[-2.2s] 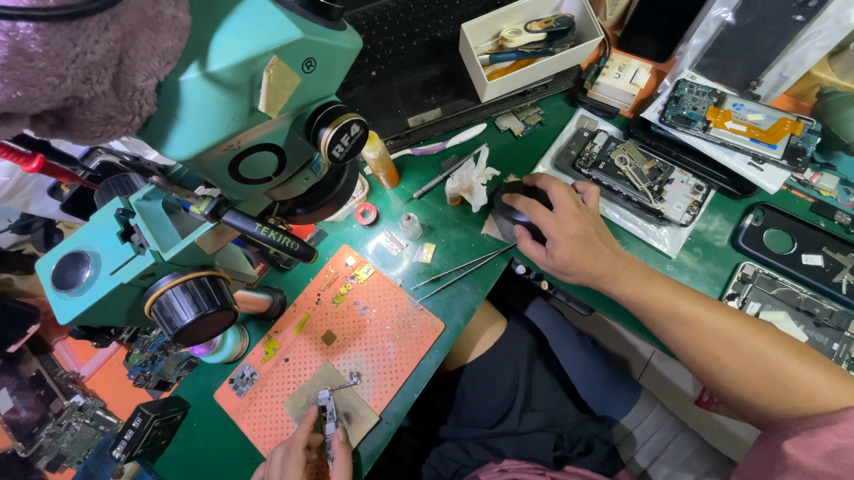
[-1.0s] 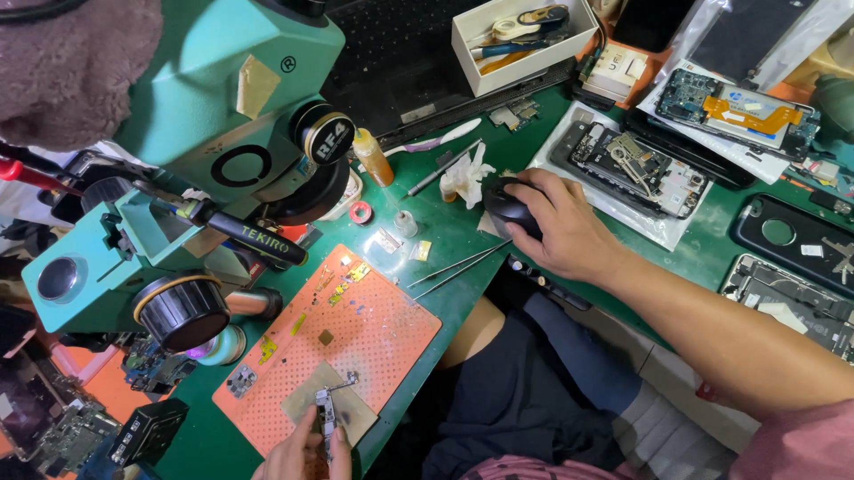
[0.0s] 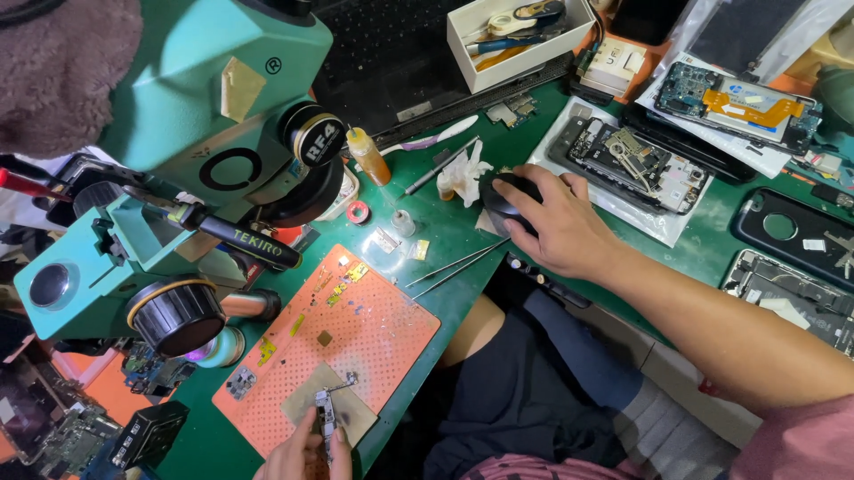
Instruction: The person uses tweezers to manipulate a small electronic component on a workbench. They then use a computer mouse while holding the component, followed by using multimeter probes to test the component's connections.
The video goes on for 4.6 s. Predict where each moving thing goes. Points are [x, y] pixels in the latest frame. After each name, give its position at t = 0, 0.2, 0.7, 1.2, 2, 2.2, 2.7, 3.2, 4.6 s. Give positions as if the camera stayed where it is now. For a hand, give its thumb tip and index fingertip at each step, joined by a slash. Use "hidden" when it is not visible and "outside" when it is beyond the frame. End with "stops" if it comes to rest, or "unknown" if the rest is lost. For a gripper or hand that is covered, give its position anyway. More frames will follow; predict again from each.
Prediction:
right hand: [509, 222]/[497, 184] [508, 222]/[506, 186] [509, 222]/[497, 184] [507, 224]/[497, 187] [505, 224]/[494, 198] [506, 223]/[494, 202] [511, 220]/[500, 202] [511, 222]/[503, 189] [510, 224]/[498, 188]

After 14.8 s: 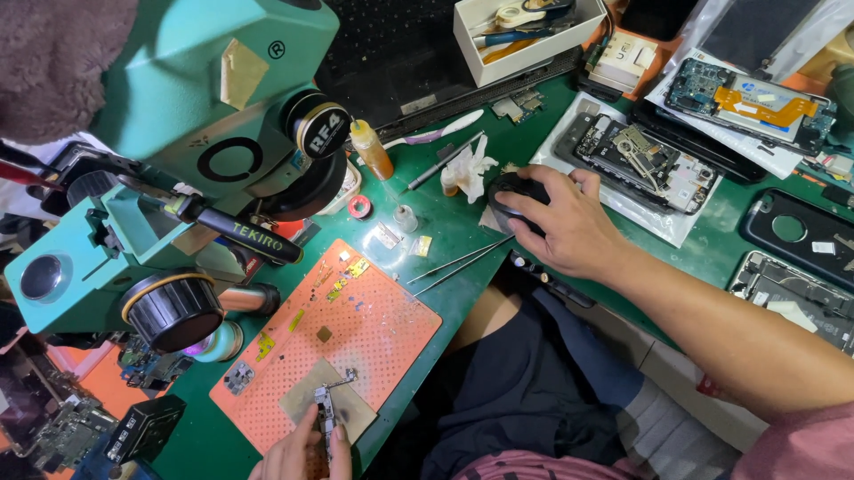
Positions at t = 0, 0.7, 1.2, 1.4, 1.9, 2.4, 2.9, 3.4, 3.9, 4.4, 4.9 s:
narrow phone logic board: [324, 411] [324, 410] [324, 411] [325, 411] [325, 411] [326, 412] [334, 418] stops
left hand: [339, 425]/[313, 405] [340, 425]/[312, 403] [340, 426]/[313, 403] [342, 425]/[314, 404] [338, 426]/[312, 405] [339, 426]/[312, 405] [347, 444]/[314, 415] [324, 458]/[303, 449] [312, 450]/[299, 445] [312, 448]/[295, 442] outside
right hand: [512, 219]/[499, 199] [516, 220]/[503, 197] [516, 220]/[505, 200] [519, 220]/[506, 203] [518, 221]/[505, 198] [516, 221]/[509, 188] [508, 223]/[502, 186] [472, 321]/[465, 281] [323, 410]/[317, 384] [314, 389]/[298, 387] [295, 400]/[286, 388]

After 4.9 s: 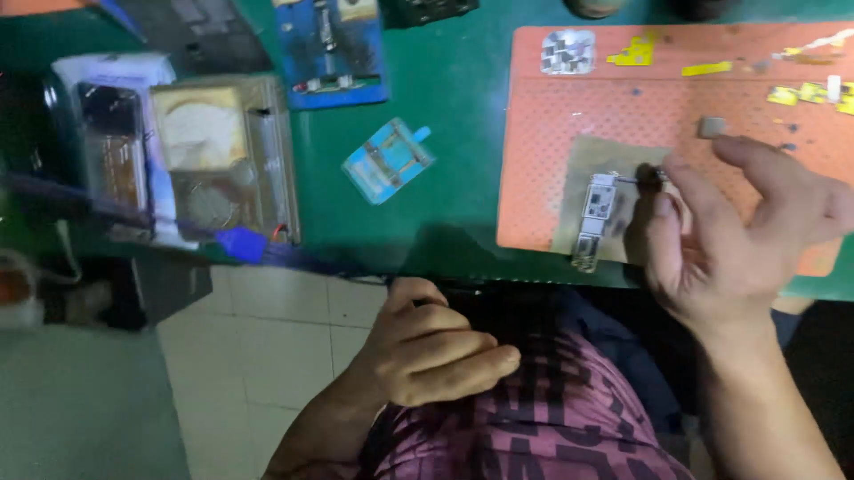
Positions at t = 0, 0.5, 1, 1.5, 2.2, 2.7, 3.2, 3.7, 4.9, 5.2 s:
red multimeter probe: hidden hidden hidden hidden hidden hidden hidden [462, 378] [806, 446] outside
red alligator clip lead: hidden [190, 271] [190, 271] [190, 271] [190, 271] [322, 330] [345, 286] [298, 287] [205, 356] [158, 431]
black test lead: hidden [175, 317] [175, 317] [175, 317] [175, 317] [336, 366] [323, 330] [286, 316] [222, 408] outside
blue multi-lead power cable: [243, 244] [243, 244] [243, 244] [218, 357] [161, 295] [126, 257] stops
left hand: [505, 347]/[516, 348] [119, 317]/[44, 332] [36, 279]/outside outside/[29, 454] [77, 284]/[53, 256] [391, 369]/[397, 366] [365, 311]/[363, 353] [313, 292]/[319, 295] [212, 315]/[225, 354] outside/[212, 466]
right hand: [672, 191]/[673, 164] [666, 217]/[683, 183] [664, 219]/[673, 197] [657, 218]/[666, 194] [666, 223]/[681, 200] [740, 277]/[737, 258] [571, 380]/[563, 367] [474, 393]/[463, 373] [736, 450]/[692, 417] outside

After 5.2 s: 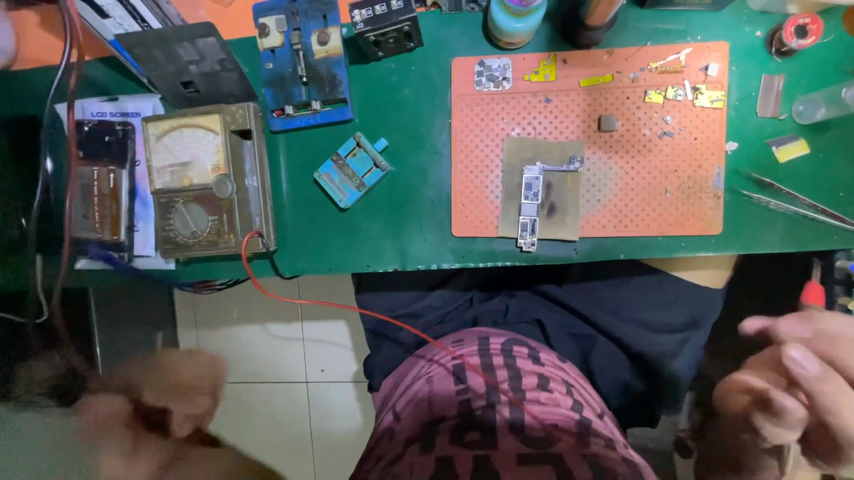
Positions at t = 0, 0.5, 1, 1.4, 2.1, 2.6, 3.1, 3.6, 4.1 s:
narrow phone logic board: [530, 207] [530, 207] [530, 207] [530, 207] [530, 207] [530, 207] [529, 202] [542, 208] [552, 211]
red multimeter probe: [811, 304] [593, 305] [587, 297] [620, 325] [620, 323] [619, 263] [562, 188] [593, 191] [602, 194]
red alligator clip lead: [133, 407] [484, 308] [494, 299] [514, 262] [526, 259] [566, 208] [520, 136] [552, 112] [528, 126]
black test lead: [160, 420] [401, 275] [422, 305] [410, 321] [440, 337] [401, 252] [410, 261] [390, 281] [449, 274]
left hand: [103, 406]/[192, 408] [423, 274]/[471, 263] [529, 309]/[525, 295] [506, 270]/[512, 269] [517, 286]/[535, 288] [445, 237]/[461, 213] [454, 250]/[474, 229] [464, 252]/[469, 245] [516, 273]/[496, 245]
right hand: [792, 391]/[808, 353] [559, 349]/[562, 303] [565, 318]/[564, 302] [611, 333]/[565, 275] [609, 334]/[565, 276] [574, 267]/[570, 255] [529, 227]/[537, 189] [536, 252]/[559, 182] [570, 238]/[562, 195]

